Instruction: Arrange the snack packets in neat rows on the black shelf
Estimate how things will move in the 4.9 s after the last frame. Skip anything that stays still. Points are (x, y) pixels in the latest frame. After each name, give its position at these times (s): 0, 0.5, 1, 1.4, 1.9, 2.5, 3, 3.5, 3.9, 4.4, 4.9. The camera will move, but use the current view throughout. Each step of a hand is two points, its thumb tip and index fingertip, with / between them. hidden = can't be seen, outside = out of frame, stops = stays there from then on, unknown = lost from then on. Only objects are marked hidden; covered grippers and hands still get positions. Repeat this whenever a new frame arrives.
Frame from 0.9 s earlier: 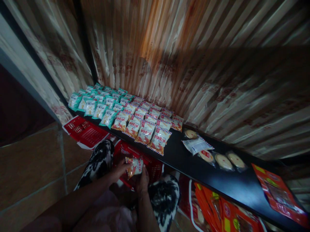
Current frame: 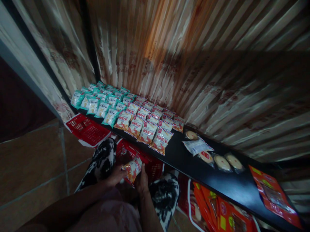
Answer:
white and orange snack packet with striped edges: (132, 169) (132, 169) (134, 166) (133, 161) (134, 160) (134, 161) (133, 161) (131, 158) (129, 162) (131, 167) (131, 167)
left hand: (129, 172)/(129, 169) (128, 172)/(127, 169) (127, 167)/(127, 167) (125, 164)/(126, 165) (126, 166)/(129, 158) (129, 165)/(130, 159) (132, 162)/(132, 159) (131, 166)/(133, 163) (130, 164)/(132, 162) (132, 167)/(135, 165) (130, 158)/(132, 160)
right hand: (143, 164)/(136, 164) (134, 169)/(132, 166) (134, 168)/(135, 164) (130, 166)/(132, 162) (130, 166)/(136, 160) (131, 166)/(137, 160) (128, 169)/(137, 160) (130, 170)/(133, 162) (136, 169)/(138, 162) (138, 166)/(135, 163) (136, 165)/(136, 163)

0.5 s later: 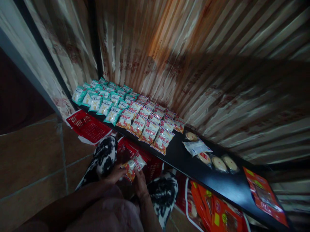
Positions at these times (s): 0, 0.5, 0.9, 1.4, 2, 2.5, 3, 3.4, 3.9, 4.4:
white and orange snack packet with striped edges: (134, 167) (136, 165) (135, 159) (136, 158) (136, 160) (135, 160) (133, 156) (131, 160) (133, 166) (133, 166)
left hand: (129, 170)/(129, 167) (129, 165)/(129, 165) (128, 162)/(128, 163) (128, 164)/(131, 157) (131, 163)/(132, 158) (134, 161)/(133, 157) (134, 165)/(135, 162) (133, 163)/(134, 161) (134, 166)/(137, 164) (132, 156)/(133, 159)
right hand: (137, 168)/(134, 164) (137, 167)/(136, 162) (132, 164)/(134, 160) (132, 164)/(137, 158) (133, 165)/(139, 158) (131, 167)/(139, 158) (133, 168)/(135, 160) (138, 168)/(140, 161) (140, 165)/(137, 162) (138, 164)/(138, 161)

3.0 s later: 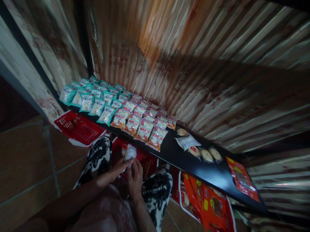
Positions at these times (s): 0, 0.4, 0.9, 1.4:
white and orange snack packet with striped edges: (129, 155) (127, 159) (129, 165) (129, 165)
left hand: (130, 164)/(132, 161) (129, 162)/(130, 159) (131, 165)/(133, 162) (128, 155)/(130, 158)
right hand: (130, 167)/(132, 159) (135, 166)/(137, 159) (137, 163)/(133, 160) (134, 162)/(134, 160)

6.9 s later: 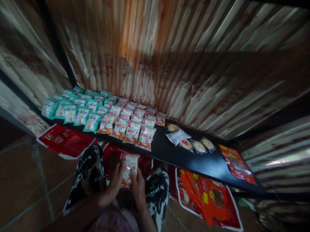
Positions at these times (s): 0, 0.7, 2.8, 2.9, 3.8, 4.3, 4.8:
white and orange snack packet with striped edges: (129, 169) (128, 173) (132, 174) (136, 171) (157, 157) (164, 145) (167, 137)
left hand: (124, 165)/(124, 163) (124, 168)/(124, 167) (127, 171)/(127, 168) (133, 170)/(132, 168) (155, 152)/(154, 152) (160, 142)/(159, 142) (165, 147)/(163, 138)
right hand: (133, 170)/(131, 167) (133, 173)/(130, 170) (138, 175)/(135, 170) (142, 173)/(139, 168) (162, 161)/(157, 158) (168, 147)/(164, 147) (170, 140)/(166, 141)

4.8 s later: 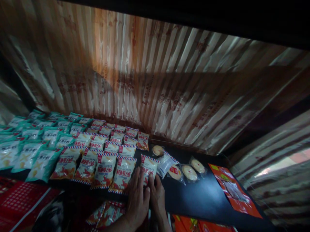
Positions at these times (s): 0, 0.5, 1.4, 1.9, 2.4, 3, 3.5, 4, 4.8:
white and orange snack packet with striped edges: (148, 169) (146, 164) (146, 153) (143, 150) (142, 149) (142, 149) (141, 151) stops
left hand: (146, 187)/(143, 172) (148, 182)/(145, 169) (149, 164)/(147, 156) (148, 163)/(146, 155) (148, 162)/(146, 155) (146, 163)/(144, 156) (147, 179)/(147, 169) unknown
right hand: (152, 175)/(149, 174) (148, 174)/(151, 167) (150, 157)/(149, 152) (146, 155)/(145, 150) (146, 156)/(146, 149) (147, 158)/(149, 149) (150, 174)/(150, 163) (147, 197)/(143, 185) (125, 231)/(120, 218)

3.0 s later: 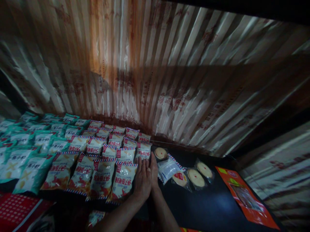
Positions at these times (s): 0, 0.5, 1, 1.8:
left hand: (148, 169)/(145, 160) (149, 187)/(149, 175) unknown
right hand: (149, 163)/(151, 152) (152, 181)/(152, 168) (149, 209)/(145, 195) outside

